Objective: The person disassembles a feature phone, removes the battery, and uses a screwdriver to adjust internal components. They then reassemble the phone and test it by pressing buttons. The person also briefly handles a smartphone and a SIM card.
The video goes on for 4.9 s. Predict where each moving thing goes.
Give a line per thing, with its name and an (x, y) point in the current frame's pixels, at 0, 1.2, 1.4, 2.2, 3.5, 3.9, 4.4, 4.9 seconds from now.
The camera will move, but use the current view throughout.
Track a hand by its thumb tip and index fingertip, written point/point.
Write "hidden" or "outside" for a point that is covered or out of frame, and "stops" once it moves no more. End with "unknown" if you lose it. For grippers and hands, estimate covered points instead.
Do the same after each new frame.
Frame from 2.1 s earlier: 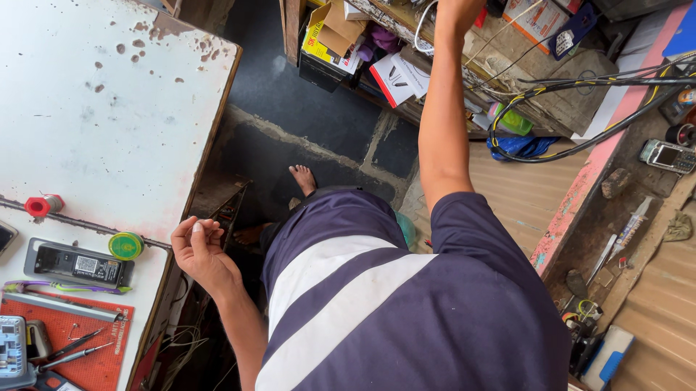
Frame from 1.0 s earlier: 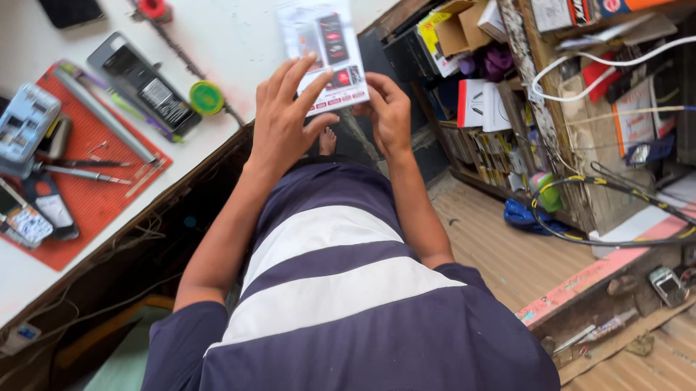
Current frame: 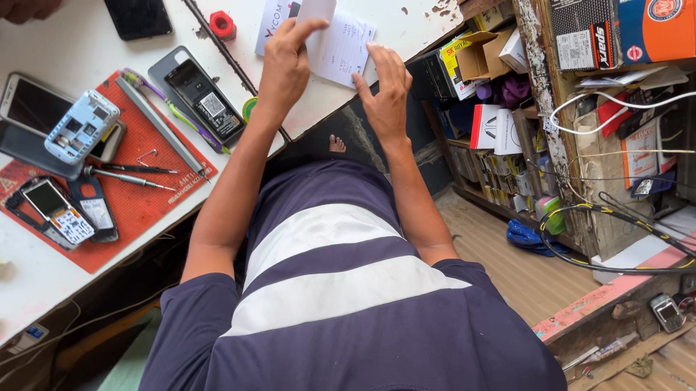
white Ycom booklet: (315, 38) (318, 23) (318, 22) (315, 27) (331, 4) stops
small white paper scrap: hidden hidden hidden hidden (94, 184) (33, 209) (28, 194) (12, 192)
left hand: (302, 40)/(319, 15) (332, 52)/(333, 31) (325, 47)/(331, 34) (332, 57)/(339, 39) (88, 183)/(85, 178) (18, 214)/(16, 204) (19, 202)/(18, 193) (3, 195)/(10, 187)
right hand: (354, 75)/(371, 46) (341, 55)/(345, 43) (346, 52)/(355, 38) (346, 82)/(360, 77) (107, 183)/(92, 166) (44, 204)/(37, 191) (43, 195)/(35, 181) (27, 197)/(18, 190)

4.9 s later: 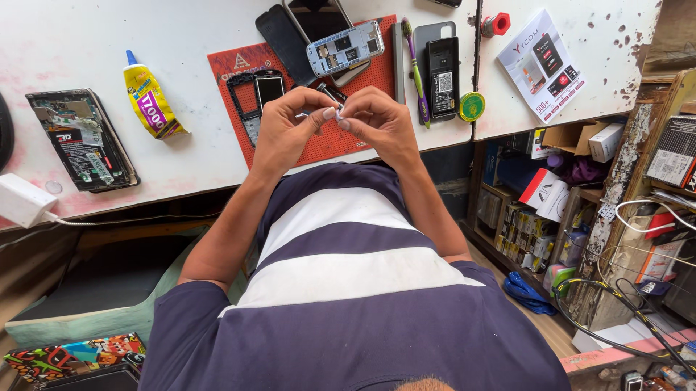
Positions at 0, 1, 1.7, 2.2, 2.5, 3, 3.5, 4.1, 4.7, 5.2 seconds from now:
small white paper scrap: (337, 113) (342, 112) (345, 113) (345, 113) (344, 112) (347, 114) (340, 115) (379, 95) (381, 89) (335, 94)
black and light-blue feature phone: (345, 49) (345, 49) (345, 49) (345, 49) (345, 49) (345, 49) (345, 49) (345, 49) (334, 66) (319, 102)
left hand: (334, 113)/(335, 107) (336, 112)/(339, 110) (340, 116)/(343, 112) (341, 117)/(342, 111) (341, 118)/(342, 110) (341, 124)/(343, 112) (338, 120)/(330, 105) (349, 80)/(339, 31) (351, 94)/(327, 53) (313, 102)/(308, 81)
right hand: (343, 123)/(344, 114) (347, 119)/(349, 111) (350, 117)/(351, 113) (349, 120)/(349, 117) (347, 117)/(350, 108) (348, 118)/(349, 114) (345, 117)/(344, 115) (383, 96)/(381, 94) (388, 88)/(388, 83) (337, 103)/(340, 94)

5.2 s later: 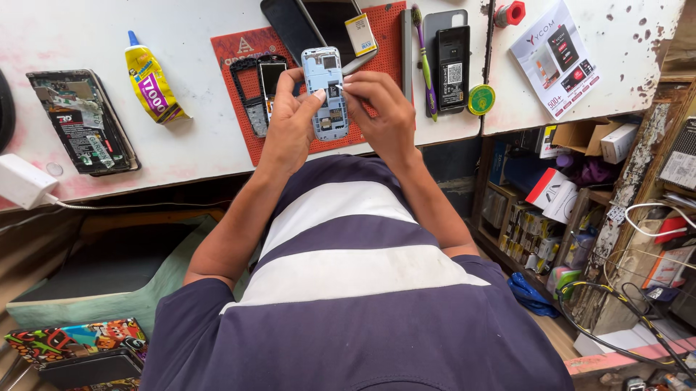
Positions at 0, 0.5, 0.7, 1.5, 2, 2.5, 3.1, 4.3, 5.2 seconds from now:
small white paper scrap: (343, 86) (334, 90) (335, 90) (334, 94) (334, 94) (340, 99) (334, 99) (319, 103) (328, 110)
black and light-blue feature phone: (325, 93) (325, 94) (325, 93) (321, 91) (326, 93) (331, 96) (326, 98) (312, 104) (320, 110)
yellow and white phone battery: (360, 34) (360, 34) (360, 34) (360, 34) (360, 34) (360, 34) (360, 34) (364, 43) (328, 135)
left hand: (320, 93)/(316, 71) (322, 92)/(316, 72) (324, 93)/(316, 73) (328, 95)/(313, 69) (331, 99)/(319, 70) (337, 103)/(325, 63) (335, 101)/(323, 65) (319, 109)/(298, 50) (329, 112)/(311, 65)
right hand: (344, 96)/(348, 86) (340, 101)/(339, 89) (340, 104)/(336, 90) (344, 109)/(335, 92) (362, 89)/(365, 66) (344, 105)/(352, 53) (349, 104)/(351, 58) (363, 46)/(372, 20) (336, 141)/(342, 127)

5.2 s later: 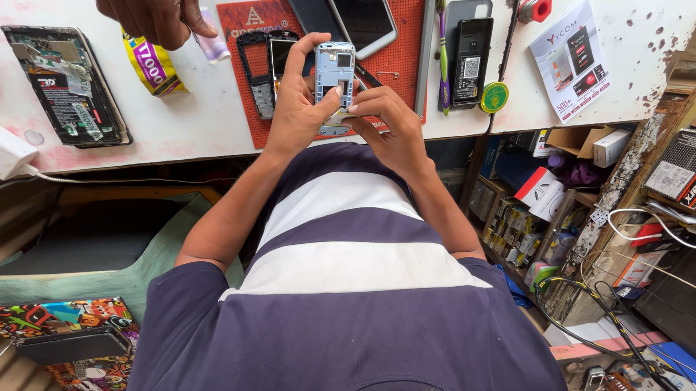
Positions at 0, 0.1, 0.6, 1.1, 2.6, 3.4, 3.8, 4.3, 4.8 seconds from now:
black and light-blue feature phone: (334, 88) (335, 91) (334, 122) (337, 127) (338, 103) (265, 68) (273, 52) (330, 19) (346, 54)
yellow and white phone battery: (340, 116) (338, 120) (335, 142) (335, 144) (337, 124) (276, 89) (287, 72) hidden hidden
dark phone back cover: (313, 16) (313, 16) (313, 16) (313, 16) (313, 16) (291, 4) outside (388, 9) (408, 44)
left hand: (342, 91)/(327, 37) (341, 96)/(328, 43) (338, 128)/(331, 81) (341, 145)/(335, 85) (344, 120)/(330, 50) (241, 61)/(227, 10) (264, 54)/outside (332, 40)/outside (327, 38)/outside
right hand: (345, 123)/(355, 109) (343, 125)/(351, 111) (341, 148)/(346, 131) (342, 149)/(343, 134) (369, 106)/(367, 72) (308, 31)/outside (311, 8)/outside (330, 59)/(338, 0) (354, 82)/(360, 35)

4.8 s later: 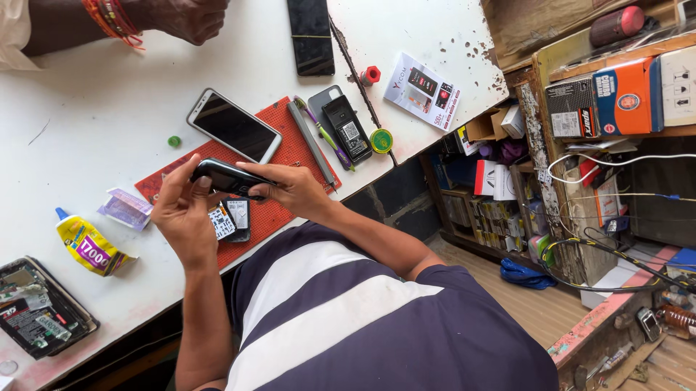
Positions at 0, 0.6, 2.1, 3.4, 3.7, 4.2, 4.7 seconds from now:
black and light-blue feature phone: (234, 179) (234, 185) (254, 190) (236, 184) (232, 180) (234, 195) (239, 195)
left hand: (212, 177)/(195, 156) (207, 176)/(196, 158) (257, 196)/(235, 178) (216, 181)/(203, 169) (211, 177)/(199, 166) (216, 172)/(206, 163) (224, 179)/(210, 167)
right hand: (252, 194)/(238, 163) (258, 211)/(245, 174) (263, 197)/(259, 170) (264, 199)/(257, 172) (251, 205)/(252, 172) (255, 204)/(239, 174) (260, 200)/(243, 180)

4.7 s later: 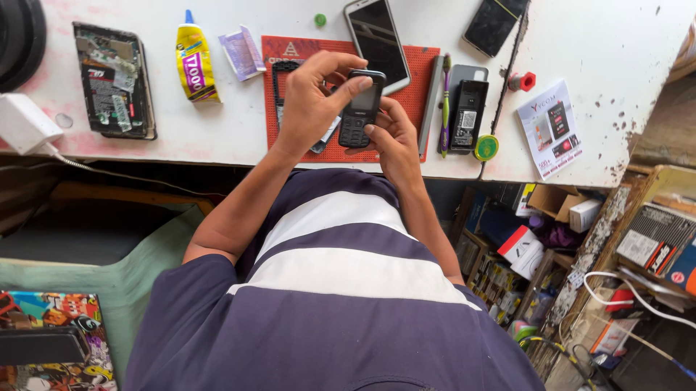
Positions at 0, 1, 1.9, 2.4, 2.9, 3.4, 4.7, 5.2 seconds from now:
black and light-blue feature phone: (361, 109) (373, 106) (401, 111) (426, 151) (438, 177) (457, 174) stops
folded purple banknote: (241, 53) (241, 53) (244, 62) (262, 165) (276, 111) outside outside outside
left hand: (367, 84)/(364, 64) (286, 61)/(284, 51) (226, 55)/(222, 54) (247, 160)/(248, 182) (256, 101)/(260, 114) outside/(268, 1) outside outside
right hand: (370, 127)/(367, 98) (380, 124)/(381, 97) (407, 132)/(412, 103) (433, 169)/(431, 141) (446, 191)/(442, 165) (458, 190)/(460, 165) (462, 186)/(464, 161) (462, 185)/(465, 160)

